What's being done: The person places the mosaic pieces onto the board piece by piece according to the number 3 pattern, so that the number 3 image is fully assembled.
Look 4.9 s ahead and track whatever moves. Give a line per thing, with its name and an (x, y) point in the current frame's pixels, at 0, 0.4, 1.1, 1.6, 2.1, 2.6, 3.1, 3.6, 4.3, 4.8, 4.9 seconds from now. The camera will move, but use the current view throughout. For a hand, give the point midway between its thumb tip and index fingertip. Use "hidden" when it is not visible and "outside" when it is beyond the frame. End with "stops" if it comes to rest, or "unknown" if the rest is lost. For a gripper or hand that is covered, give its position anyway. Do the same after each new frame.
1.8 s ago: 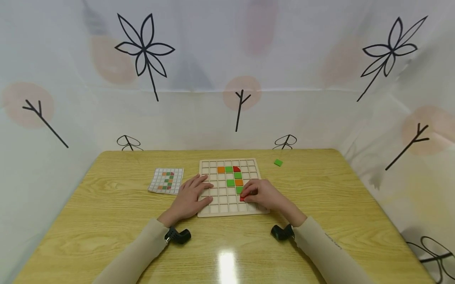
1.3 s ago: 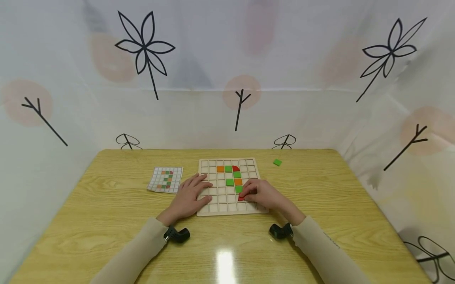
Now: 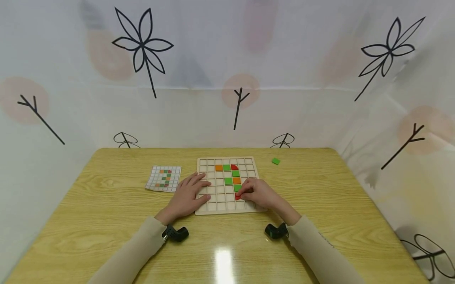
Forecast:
green square mosaic tile: (276, 161) (276, 161) (276, 161) (275, 163) (274, 165) (275, 167) (275, 170) (267, 173) (246, 185) (236, 193) (234, 194)
right hand: (245, 198) (249, 189) (279, 171) (282, 165) (281, 171) (281, 170) (279, 170) (269, 175) (248, 188) (238, 196) (236, 197)

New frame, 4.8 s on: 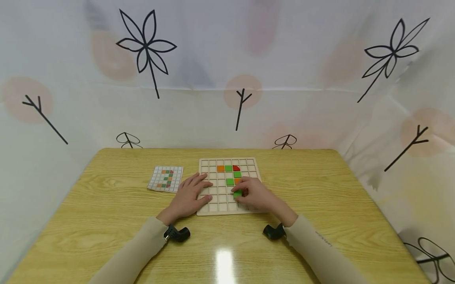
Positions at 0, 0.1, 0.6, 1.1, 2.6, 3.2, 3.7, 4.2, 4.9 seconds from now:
right hand: (239, 197) (238, 198) (236, 199) (236, 199) (235, 200) (237, 196) (248, 191) (264, 191) (275, 193)

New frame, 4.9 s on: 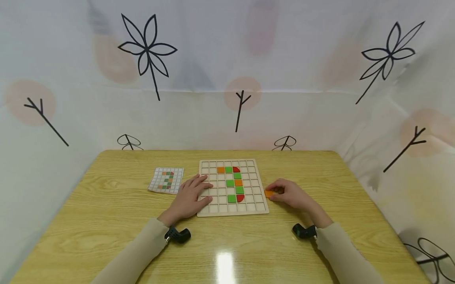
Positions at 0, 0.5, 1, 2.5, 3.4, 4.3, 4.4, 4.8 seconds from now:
orange square mosaic tile: (269, 194) (269, 194) (270, 194) (270, 185) (245, 188) (225, 197) stops
right hand: (274, 194) (274, 195) (275, 196) (276, 187) (250, 190) (230, 199) stops

